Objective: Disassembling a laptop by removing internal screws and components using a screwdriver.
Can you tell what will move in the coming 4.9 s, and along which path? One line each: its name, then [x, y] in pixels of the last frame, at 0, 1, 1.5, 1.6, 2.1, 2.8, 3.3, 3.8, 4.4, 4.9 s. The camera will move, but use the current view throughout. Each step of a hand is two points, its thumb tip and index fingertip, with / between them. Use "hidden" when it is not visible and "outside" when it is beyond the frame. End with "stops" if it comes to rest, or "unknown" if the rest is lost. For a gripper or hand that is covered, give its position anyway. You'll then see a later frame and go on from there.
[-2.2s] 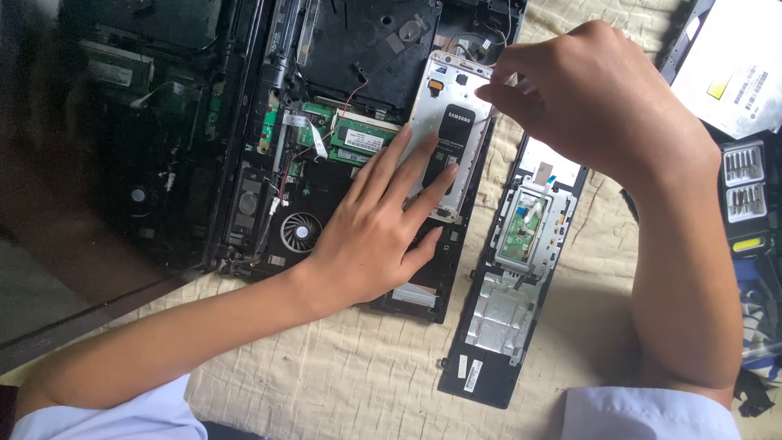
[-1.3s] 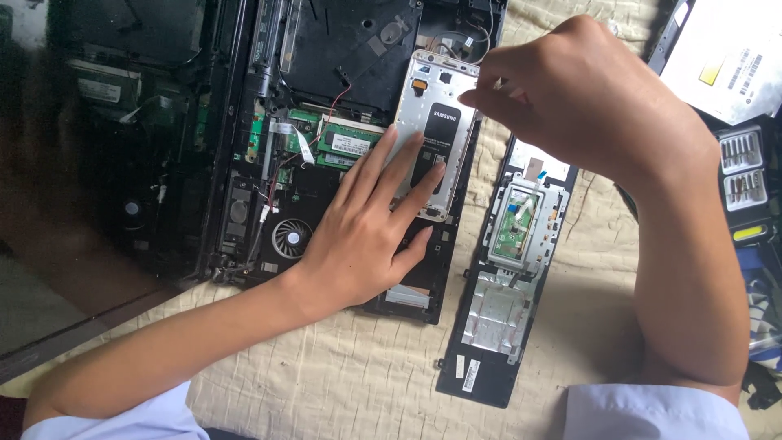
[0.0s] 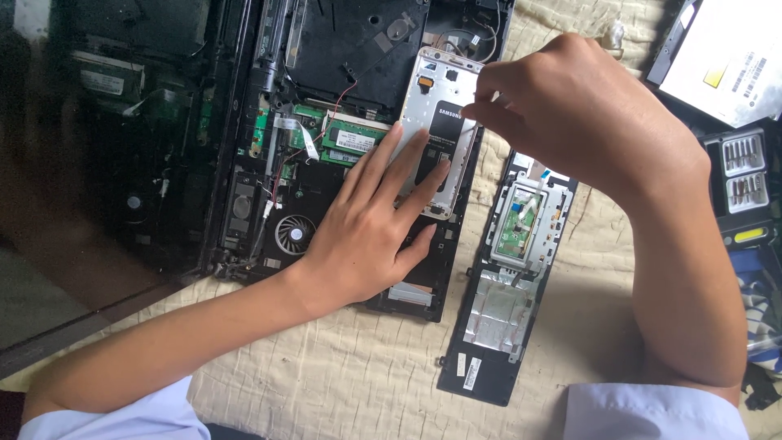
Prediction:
small precision screwdriver: [494, 98] [490, 106] [490, 107] [483, 113] [493, 104] [477, 109] [474, 122] [469, 125] [479, 111] [473, 122]
right hand: [485, 104]/[494, 103] [485, 102]/[490, 105] [489, 108]/[485, 110] [488, 113]/[496, 122] [490, 106]/[496, 106] [482, 112]/[473, 107] [490, 118]/[466, 101] [479, 95]/[467, 74] [487, 106]/[474, 97] [484, 95]/[468, 84]

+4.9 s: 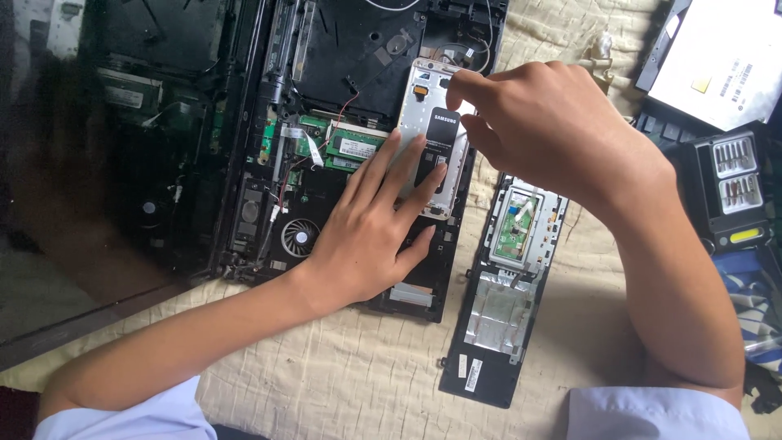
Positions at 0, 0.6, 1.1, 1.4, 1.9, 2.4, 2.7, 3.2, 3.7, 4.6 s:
small precision screwdriver: [469, 130] [467, 131] [479, 111] [472, 118] [476, 108] [479, 112] [479, 111] [478, 110] [476, 108] [477, 102]
left hand: [429, 228]/[443, 160] [428, 228]/[442, 159] [428, 228]/[442, 160] [429, 227]/[441, 161] [429, 226]/[442, 160] [428, 227]/[441, 159] [428, 226]/[441, 159] [429, 226]/[441, 159] [428, 227]/[440, 160] [455, 250]/[472, 201]
right hand: [479, 104]/[463, 94] [472, 101]/[479, 103] [473, 102]/[490, 115] [482, 111]/[461, 89] [475, 97]/[477, 79] [482, 105]/[470, 86] [481, 108]/[471, 91] [481, 108]/[473, 93] [483, 102]/[471, 90] [465, 96]/[482, 94]

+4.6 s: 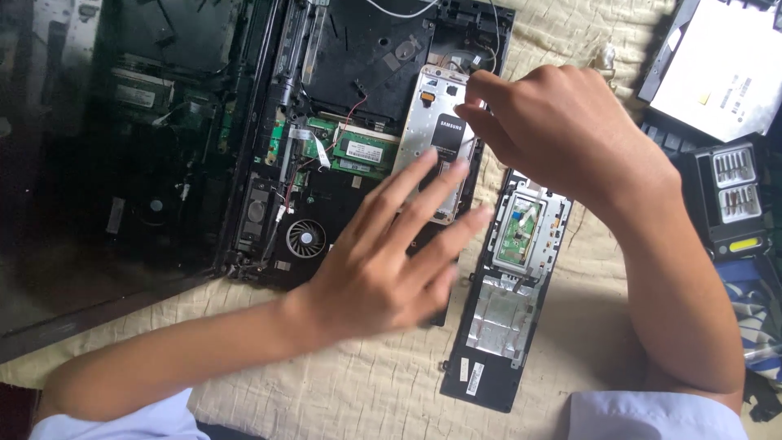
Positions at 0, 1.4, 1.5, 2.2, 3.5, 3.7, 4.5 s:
small precision screwdriver: [485, 110] [481, 114] [481, 114] [479, 121] [477, 130] [476, 131] [483, 130]
left hand: [462, 253]/[480, 205] [449, 254]/[453, 180] [449, 252]/[449, 175] [447, 252]/[452, 172] [447, 251]/[452, 172] [447, 251]/[451, 172] [449, 243]/[456, 171]
right hand: [474, 104]/[490, 102] [480, 104]/[491, 110] [480, 103]/[490, 109] [479, 105]/[484, 106] [480, 104]/[488, 107] [479, 103]/[491, 107] [483, 125]/[468, 104]

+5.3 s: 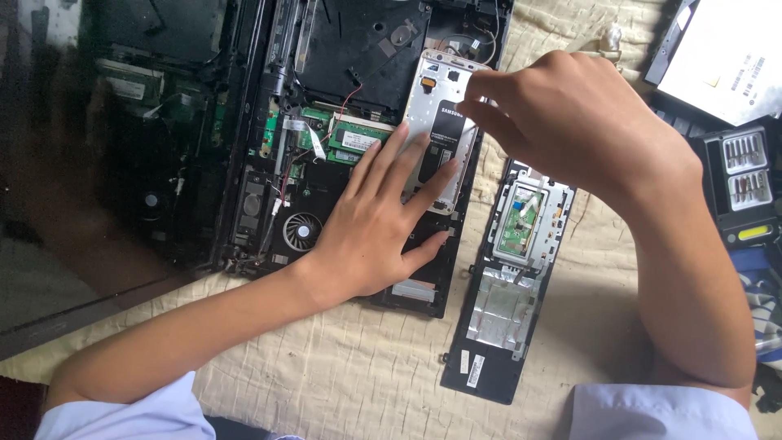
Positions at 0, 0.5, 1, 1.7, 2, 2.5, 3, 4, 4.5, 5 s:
right hand: [477, 101]/[478, 96] [481, 104]/[480, 93] [497, 108]/[476, 86] [485, 104]/[485, 96] [489, 105]/[467, 84] [489, 105]/[470, 87] [490, 107]/[473, 87] [492, 106]/[477, 92] [485, 108]/[470, 85] [487, 105]/[470, 82]

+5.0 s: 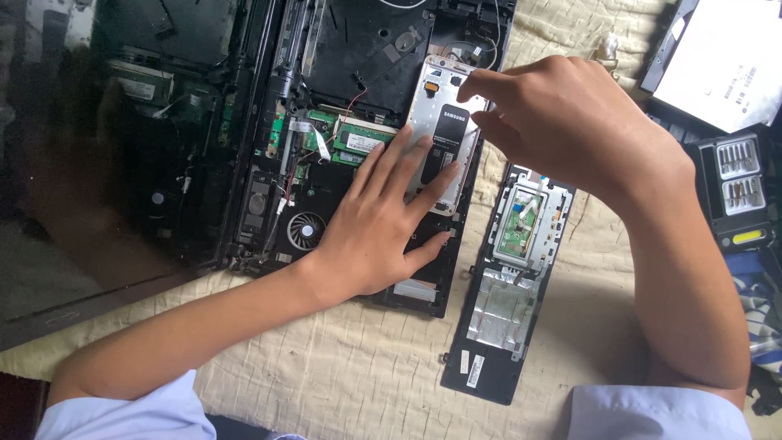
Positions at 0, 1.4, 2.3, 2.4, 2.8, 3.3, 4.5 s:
small precision screwdriver: [490, 112] [510, 105] [447, 58] [449, 57] [460, 31] [462, 96] [439, 106]
right hand: [490, 110]/[473, 87] [498, 104]/[485, 82] [435, 65]/[417, 50] [436, 59]/[420, 46] [453, 37]/[434, 19] [439, 96]/[429, 93] [427, 102]/[421, 97]

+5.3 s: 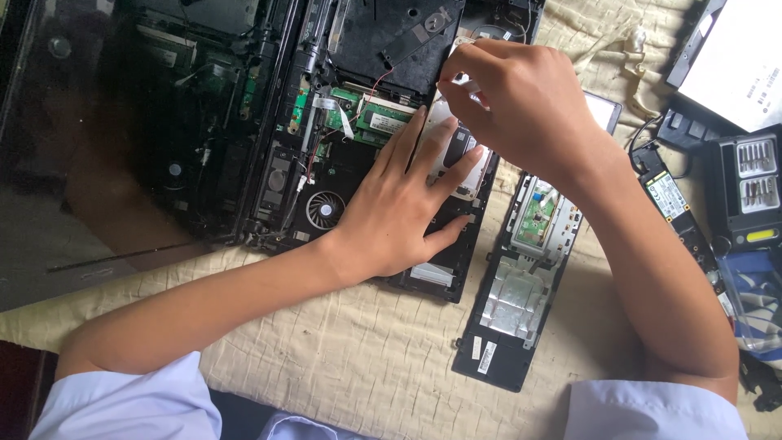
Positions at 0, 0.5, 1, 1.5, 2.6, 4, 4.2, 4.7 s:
right hand: [456, 85]/[453, 78] [454, 84]/[452, 79] [455, 83]/[453, 78] [456, 84]/[453, 79] [456, 82]/[448, 68] [437, 67]/[419, 30] [450, 73]/[405, 33] [445, 71]/[427, 27]

